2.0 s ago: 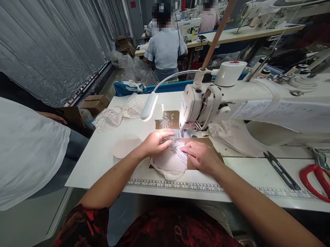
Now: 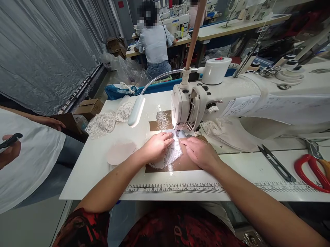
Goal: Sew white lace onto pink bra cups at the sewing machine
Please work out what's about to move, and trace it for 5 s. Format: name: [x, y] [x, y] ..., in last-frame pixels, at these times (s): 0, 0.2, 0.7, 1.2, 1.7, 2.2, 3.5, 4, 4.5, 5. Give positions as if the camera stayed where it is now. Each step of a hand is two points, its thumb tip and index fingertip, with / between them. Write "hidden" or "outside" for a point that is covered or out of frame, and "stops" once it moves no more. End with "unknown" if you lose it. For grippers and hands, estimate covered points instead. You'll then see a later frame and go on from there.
pink bra cup with white lace: [166, 151] [165, 147] [164, 150] [164, 150] [163, 149] [164, 150] [159, 134] [164, 140] [165, 148] [166, 148]
left hand: [168, 146]/[175, 141] [173, 152]/[169, 154] [169, 152]/[172, 152] [170, 156]/[180, 154] [172, 157]/[180, 154] [170, 155]/[178, 149] [168, 139]/[176, 136] [168, 141]/[167, 139] [173, 146]/[170, 147] [174, 147]/[177, 140]
right hand: [189, 146]/[181, 143] [190, 146]/[182, 144] [188, 157]/[179, 157] [195, 160]/[182, 158] [192, 156]/[180, 154] [191, 157]/[182, 156] [187, 145]/[178, 141] stops

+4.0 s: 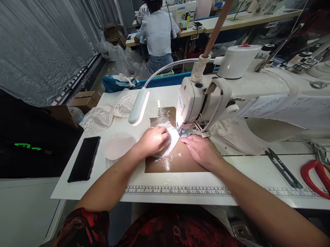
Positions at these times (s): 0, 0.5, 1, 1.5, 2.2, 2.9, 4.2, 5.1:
pink bra cup with white lace: [165, 139] [166, 147] [167, 147] [167, 143] [165, 137] [164, 133] stops
left hand: [170, 141]/[168, 137] [175, 146]/[172, 147] [176, 147]/[179, 139] [174, 145]/[179, 139] [177, 144]/[179, 136] [176, 149]/[179, 144] [175, 147]/[173, 146] [174, 148]/[180, 143]

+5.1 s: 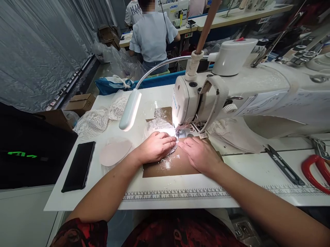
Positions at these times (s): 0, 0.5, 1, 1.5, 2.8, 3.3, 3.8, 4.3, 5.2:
pink bra cup with white lace: [161, 134] [162, 134] [162, 135] [163, 135] [162, 132] [157, 127] [150, 127] [148, 124] [148, 124]
pink bra cup with white lace: [115, 152] [115, 152] [115, 152] [115, 152] [115, 152] [115, 152] [123, 166] [132, 183] [168, 167]
left hand: [172, 150]/[178, 144] [175, 151]/[178, 145] [175, 152]/[178, 148] [175, 152]/[179, 149] [174, 147]/[178, 142] [165, 136]/[169, 131] [144, 135]/[141, 125] [125, 180]/[130, 162] [175, 151]/[178, 144]

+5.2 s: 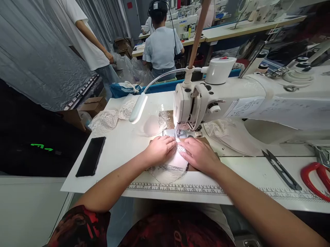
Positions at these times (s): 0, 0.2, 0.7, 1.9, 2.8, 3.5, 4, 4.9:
pink bra cup with white lace: [168, 163] [170, 161] [167, 153] [165, 149] [166, 148] [166, 141] [164, 137] [164, 139]
left hand: [175, 149]/[178, 144] [175, 149]/[177, 139] [172, 144]/[177, 139] [173, 147]/[178, 142] [174, 144]/[180, 140] [174, 143]/[178, 137] [174, 146]/[170, 146] [171, 142]/[168, 145]
right hand: [182, 151]/[179, 146] [182, 150]/[180, 145] [184, 146]/[180, 143] [187, 147]/[179, 146] [187, 143]/[181, 145] [187, 145]/[180, 144] [188, 143]/[179, 143] [185, 147]/[180, 148]

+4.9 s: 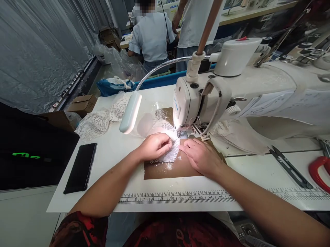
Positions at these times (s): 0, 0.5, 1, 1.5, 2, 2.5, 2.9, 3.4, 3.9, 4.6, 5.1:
pink bra cup with white lace: [163, 141] [164, 140] [163, 140] [163, 139] [164, 139] [163, 138] [163, 137] [162, 134] [160, 133] [165, 148] [162, 145]
left hand: [172, 145]/[168, 148] [173, 155]/[178, 146] [171, 151]/[177, 144] [171, 154]/[177, 152] [172, 156]/[179, 154] [171, 154]/[180, 152] [174, 151]/[180, 143] [172, 146]/[179, 142] [171, 143]/[177, 135] [177, 168]/[174, 156] [181, 159]/[181, 148]
right hand: [187, 150]/[181, 150] [190, 149]/[181, 147] [190, 148]/[179, 144] [190, 157]/[179, 156] [190, 158]/[179, 157] [189, 156]/[180, 156] [189, 156]/[182, 157] [189, 148]/[182, 147] [191, 147]/[180, 142] [192, 146]/[184, 144] [185, 156]/[183, 157]

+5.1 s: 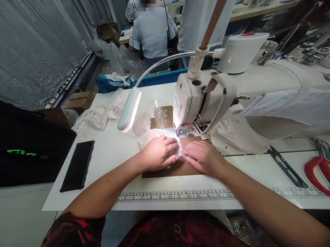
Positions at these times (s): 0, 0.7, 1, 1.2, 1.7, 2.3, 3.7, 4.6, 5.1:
pink bra cup with white lace: [161, 144] [161, 138] [159, 134] [159, 134] [158, 130] [146, 129] [163, 166] [169, 178] [171, 181]
black thread snips: [287, 167] [287, 167] [287, 167] [287, 167] [287, 167] [287, 167] [268, 180] [183, 151] [179, 157]
left hand: [180, 158]/[180, 147] [177, 155]/[177, 139] [172, 145]/[176, 135] [171, 145]/[177, 141] [166, 140]/[174, 134] [166, 138]/[166, 131] [168, 149]/[163, 138] [176, 161]/[172, 160] [177, 162]/[176, 163]
right hand: [184, 155]/[182, 156] [185, 152]/[181, 150] [184, 149]/[180, 145] [184, 149]/[179, 145] [182, 147]/[177, 141] [192, 159]/[187, 153] [256, 174]/[254, 185] [186, 150]/[176, 150] [178, 161]/[174, 157]

